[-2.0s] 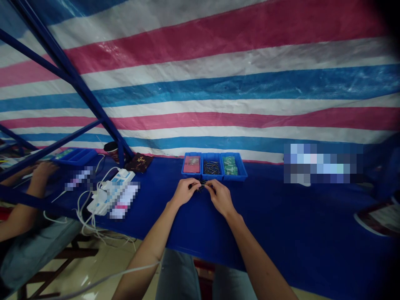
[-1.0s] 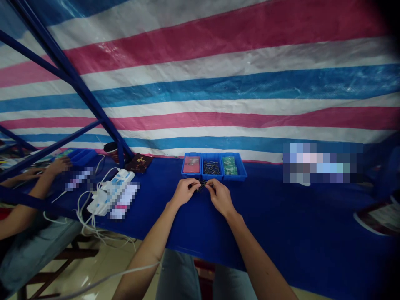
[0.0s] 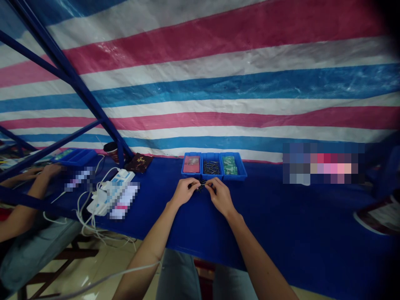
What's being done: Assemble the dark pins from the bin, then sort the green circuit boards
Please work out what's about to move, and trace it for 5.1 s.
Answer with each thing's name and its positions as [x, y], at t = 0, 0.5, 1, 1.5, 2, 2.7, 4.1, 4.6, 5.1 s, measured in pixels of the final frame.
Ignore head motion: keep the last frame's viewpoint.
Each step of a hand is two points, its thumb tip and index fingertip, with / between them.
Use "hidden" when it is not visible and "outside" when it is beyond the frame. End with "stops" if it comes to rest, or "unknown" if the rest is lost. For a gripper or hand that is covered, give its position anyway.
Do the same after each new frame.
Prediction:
dark pin: [203, 185] [204, 184] [211, 180] hidden hidden hidden hidden hidden hidden
dark pin: hidden hidden hidden hidden [212, 185] [205, 185] stops
right hand: [208, 185]/[206, 187] [210, 182]/[210, 189] [215, 179]/[214, 181] [215, 178]/[214, 178] [215, 185]/[212, 184] [212, 185]/[209, 187] [206, 186]/[202, 187] stops

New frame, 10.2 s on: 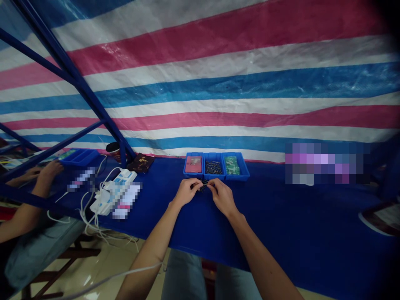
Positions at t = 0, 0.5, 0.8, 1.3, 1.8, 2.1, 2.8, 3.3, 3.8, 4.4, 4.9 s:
dark pin: [205, 185] [210, 182] [219, 170] hidden hidden hidden hidden hidden hidden hidden hidden
left hand: [202, 184]/[202, 187] [201, 182]/[201, 186] [199, 180]/[199, 183] [198, 179]/[191, 187] [199, 181]/[187, 187] [197, 178]/[186, 186] [203, 185]/[205, 183] [203, 185]/[203, 187] stops
right hand: [210, 185]/[208, 186] [214, 181]/[213, 187] [221, 173]/[221, 170] [202, 194]/[206, 194] [207, 191]/[207, 193] [209, 191]/[208, 192] [212, 184]/[211, 185] [209, 185]/[208, 185] [208, 186]/[207, 185] stops

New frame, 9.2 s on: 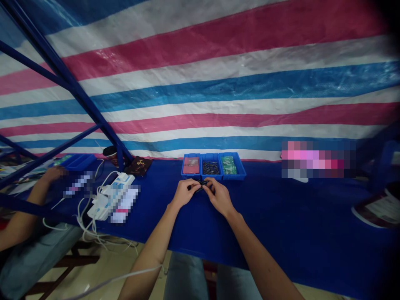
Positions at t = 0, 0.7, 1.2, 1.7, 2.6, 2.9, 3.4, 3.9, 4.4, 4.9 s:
right hand: [205, 186]/[204, 181] [205, 186]/[204, 188] [207, 185]/[204, 187] [207, 187]/[204, 186] [207, 185]/[208, 191] [207, 184]/[209, 192] [208, 184]/[207, 189] stops

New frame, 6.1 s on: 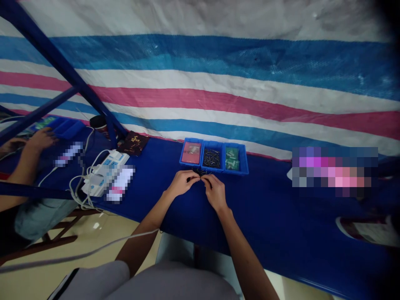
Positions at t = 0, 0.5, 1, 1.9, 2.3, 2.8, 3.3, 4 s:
dark pin: [201, 178] [202, 178] [200, 178] [201, 178] [199, 177] [200, 177] [201, 178] [214, 168]
left hand: [199, 178]/[201, 180] [200, 179]/[200, 179] [199, 177]/[199, 179] [199, 177]/[199, 179] [198, 176]/[198, 179] [198, 176]/[198, 179] [199, 177]/[198, 180] [194, 171]/[193, 173]
right hand: [205, 179]/[200, 178] [206, 177]/[203, 182] [205, 178]/[201, 179] [205, 177]/[205, 185] [203, 178]/[202, 179] [205, 178]/[202, 180] [205, 178]/[207, 187] [214, 170]/[214, 167]

